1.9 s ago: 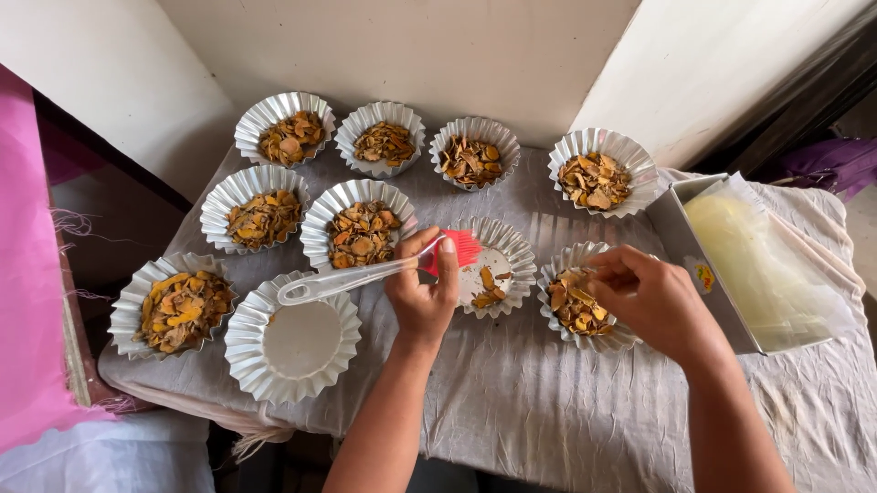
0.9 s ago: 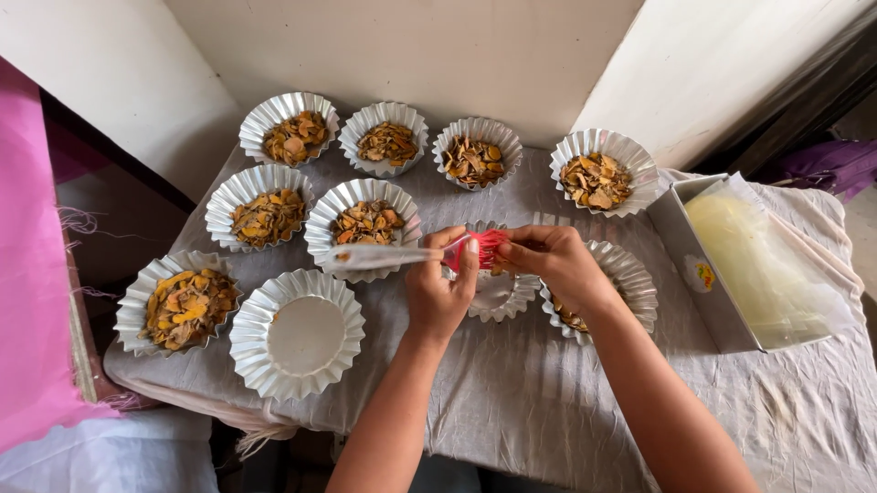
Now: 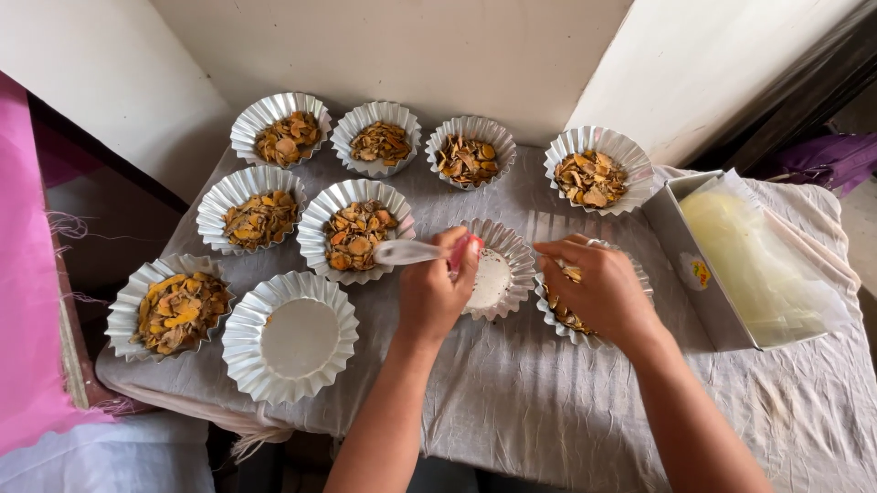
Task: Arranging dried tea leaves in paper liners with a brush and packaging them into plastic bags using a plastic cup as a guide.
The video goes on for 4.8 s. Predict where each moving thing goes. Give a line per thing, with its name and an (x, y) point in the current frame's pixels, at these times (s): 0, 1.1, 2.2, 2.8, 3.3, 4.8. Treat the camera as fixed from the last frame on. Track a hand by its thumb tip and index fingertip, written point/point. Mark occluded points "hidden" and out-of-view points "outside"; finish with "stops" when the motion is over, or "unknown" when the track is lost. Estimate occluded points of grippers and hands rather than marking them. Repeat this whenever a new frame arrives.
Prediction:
red silicone brush with clear handle: (428, 252) (402, 258) (402, 266) (390, 269) (377, 287) (333, 240)
fluted metal tin: (491, 271) (491, 271) (491, 271) (491, 271) (525, 404) (777, 429)
fluted metal tin: (586, 297) (586, 297) (586, 297) (586, 297) (586, 297) (510, 270)
portion of dried orange-brown slices: (566, 304) (566, 304) (566, 304) (566, 304) (566, 304) (503, 286)
left hand: (477, 247)/(468, 234) (454, 233)/(441, 220) (455, 241)/(444, 227) (445, 239)/(435, 227) (427, 251)/(414, 238) (321, 277)/(300, 272)
right hand: (541, 264)/(531, 253) (482, 247)/(478, 238) (480, 257)/(481, 252) (510, 310)/(502, 283) (536, 467)/(523, 456) (531, 371)/(531, 312)

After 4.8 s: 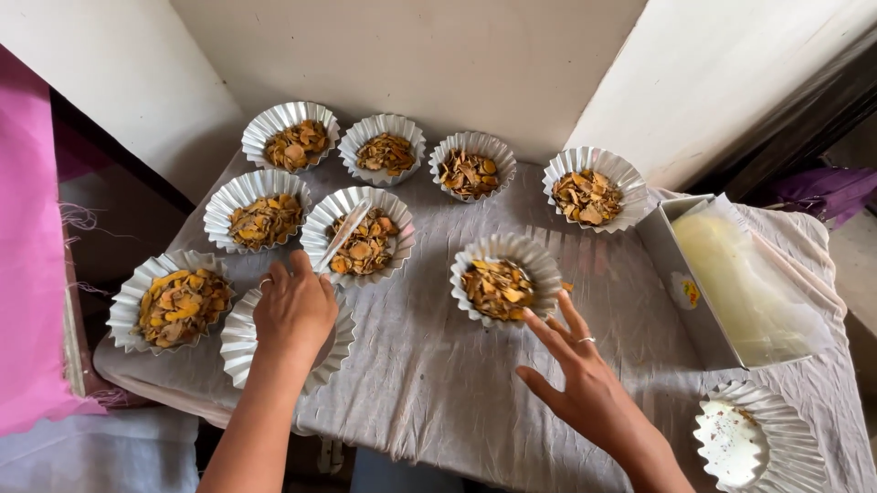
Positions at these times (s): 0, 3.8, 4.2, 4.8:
red silicone brush with clear handle: (336, 244) (316, 278) stops

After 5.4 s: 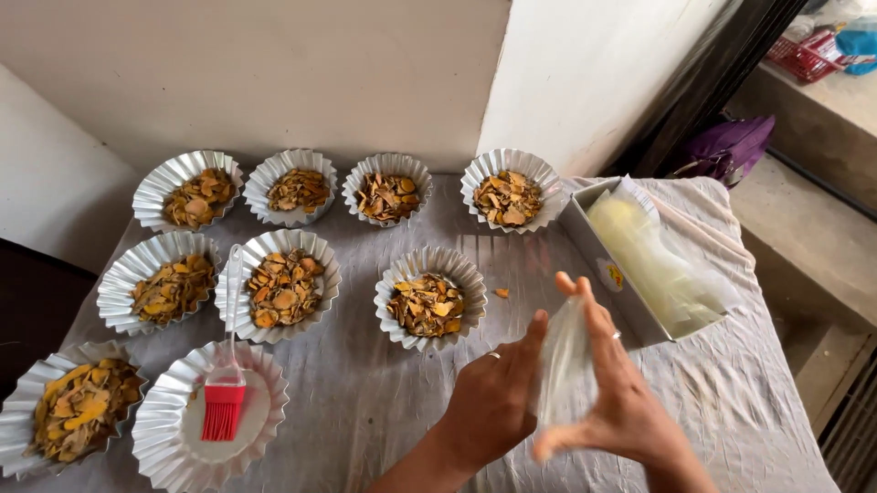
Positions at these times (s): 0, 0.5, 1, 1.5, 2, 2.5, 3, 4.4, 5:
fluted metal tin: (430, 297) (430, 297) (424, 297) (430, 324) (418, 322) stops
small clear plastic bag: (565, 363) (518, 366) (538, 327) (497, 302) (482, 308) (499, 306) (485, 307) (484, 304) (535, 289)
portion of dried orange-brown slices: (426, 305) (426, 305) (423, 301) (442, 326) (451, 327) (459, 321) (452, 319) (466, 290) (461, 320)
left hand: (522, 375)/(540, 319) (499, 385)/(512, 369) (471, 360)/(461, 332) (443, 372)/(450, 377) (438, 351)/(437, 310) (449, 343)/(441, 311) (441, 325)/(439, 309) (480, 287)/(468, 273) (450, 326)/(451, 299)
right hand: (535, 468)/(588, 292) (497, 402)/(531, 313) (535, 367)/(530, 282) (483, 346)/(498, 259) (473, 357)/(479, 263) (480, 349)/(491, 262) (475, 355)/(479, 264) (464, 352)/(483, 261) (500, 336)/(546, 237)

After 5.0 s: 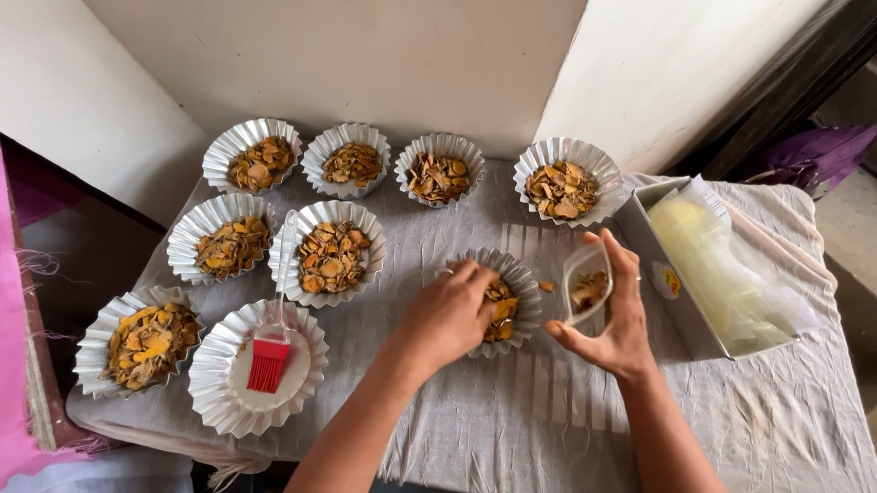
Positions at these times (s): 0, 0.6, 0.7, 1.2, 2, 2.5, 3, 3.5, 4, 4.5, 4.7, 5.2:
small clear plastic bag: (586, 285) (552, 297) (550, 293) (538, 291) (541, 294) (546, 299) (564, 283) (552, 295) (532, 295) (569, 281) (570, 282) (546, 294)
portion of dried orange-brown slices: (500, 308) (504, 305) (503, 302) (496, 271) (523, 298) (546, 301) (570, 300) (557, 302) (550, 307) (573, 291) (574, 291) (553, 297)
left hand: (492, 312)/(495, 286) (493, 314)/(492, 294) (490, 308)/(490, 296) (507, 274)/(504, 274) (521, 286)/(533, 275) (565, 351)/(542, 312) (482, 307)/(483, 281) (471, 315)/(485, 291) (489, 291)/(491, 279) (499, 300)/(502, 283) (490, 328)/(499, 308) (469, 325)/(485, 299)
right hand: (543, 328)/(605, 232) (530, 348)/(556, 251) (529, 346)/(556, 251) (511, 334)/(552, 248) (505, 334)/(549, 249) (513, 341)/(560, 255) (537, 324)/(576, 243) (532, 339)/(558, 248) (513, 341)/(537, 255) (539, 323)/(583, 236) (538, 322)/(585, 235) (521, 336)/(554, 249)

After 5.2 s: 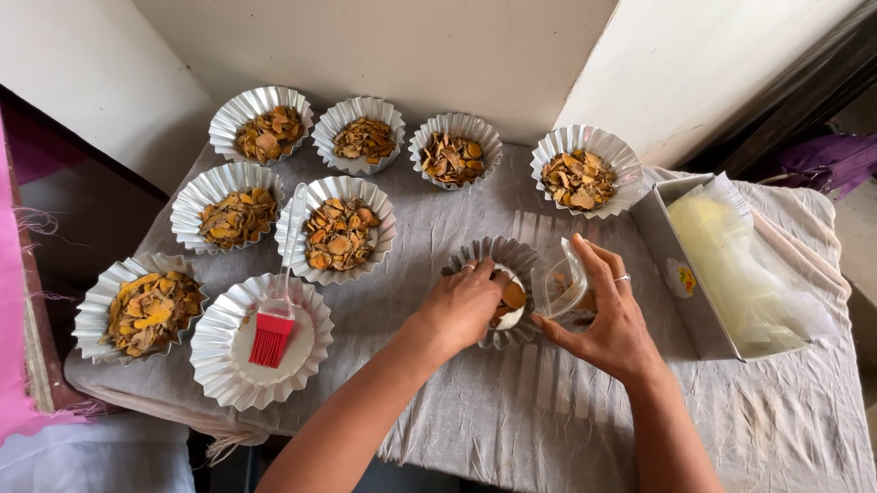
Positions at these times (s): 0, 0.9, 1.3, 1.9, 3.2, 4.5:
small clear plastic bag: (563, 285) (545, 288) (550, 286) (567, 286) (557, 286) (577, 293)
left hand: (479, 312)/(497, 287) (498, 301)/(520, 282) (534, 290)/(535, 283) (517, 282)/(521, 274) (540, 286)/(542, 263) (590, 345)/(570, 320)
right hand: (534, 326)/(575, 240) (522, 335)/(549, 247) (516, 325)/(557, 247) (536, 327)/(594, 235) (516, 322)/(570, 238) (532, 323)/(596, 240)

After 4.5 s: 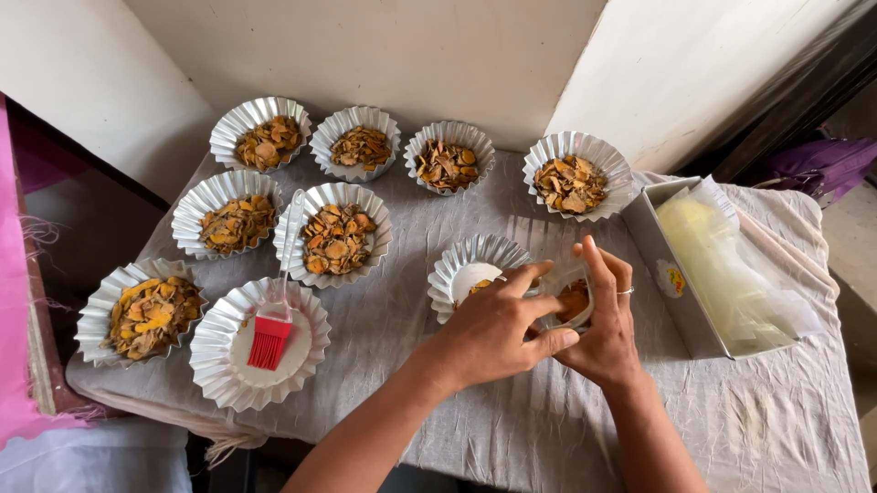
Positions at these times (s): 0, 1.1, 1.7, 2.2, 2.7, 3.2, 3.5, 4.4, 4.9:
small clear plastic bag: (569, 293) (561, 297) (547, 300) (574, 293) (568, 297) (593, 288) (586, 290) (574, 295) (567, 298)
portion of dried orange-brown slices: (573, 299) (564, 299) (543, 291) (578, 291) (570, 294) (594, 288) (588, 290) (576, 295) (569, 298)
left hand: (579, 341)/(562, 318) (482, 309)/(487, 304) (539, 303)/(526, 308) (487, 304)/(493, 303) (551, 269)/(558, 266) (496, 305)/(499, 312) (457, 318)/(464, 313) (480, 310)/(483, 305) (478, 309)/(482, 305)
right hand: (526, 323)/(586, 242) (525, 321)/(569, 239) (505, 332)/(567, 246) (527, 313)/(610, 232) (521, 319)/(595, 236) (539, 308)/(626, 229) (537, 309)/(618, 230) (526, 318)/(599, 236) (519, 323)/(588, 241)

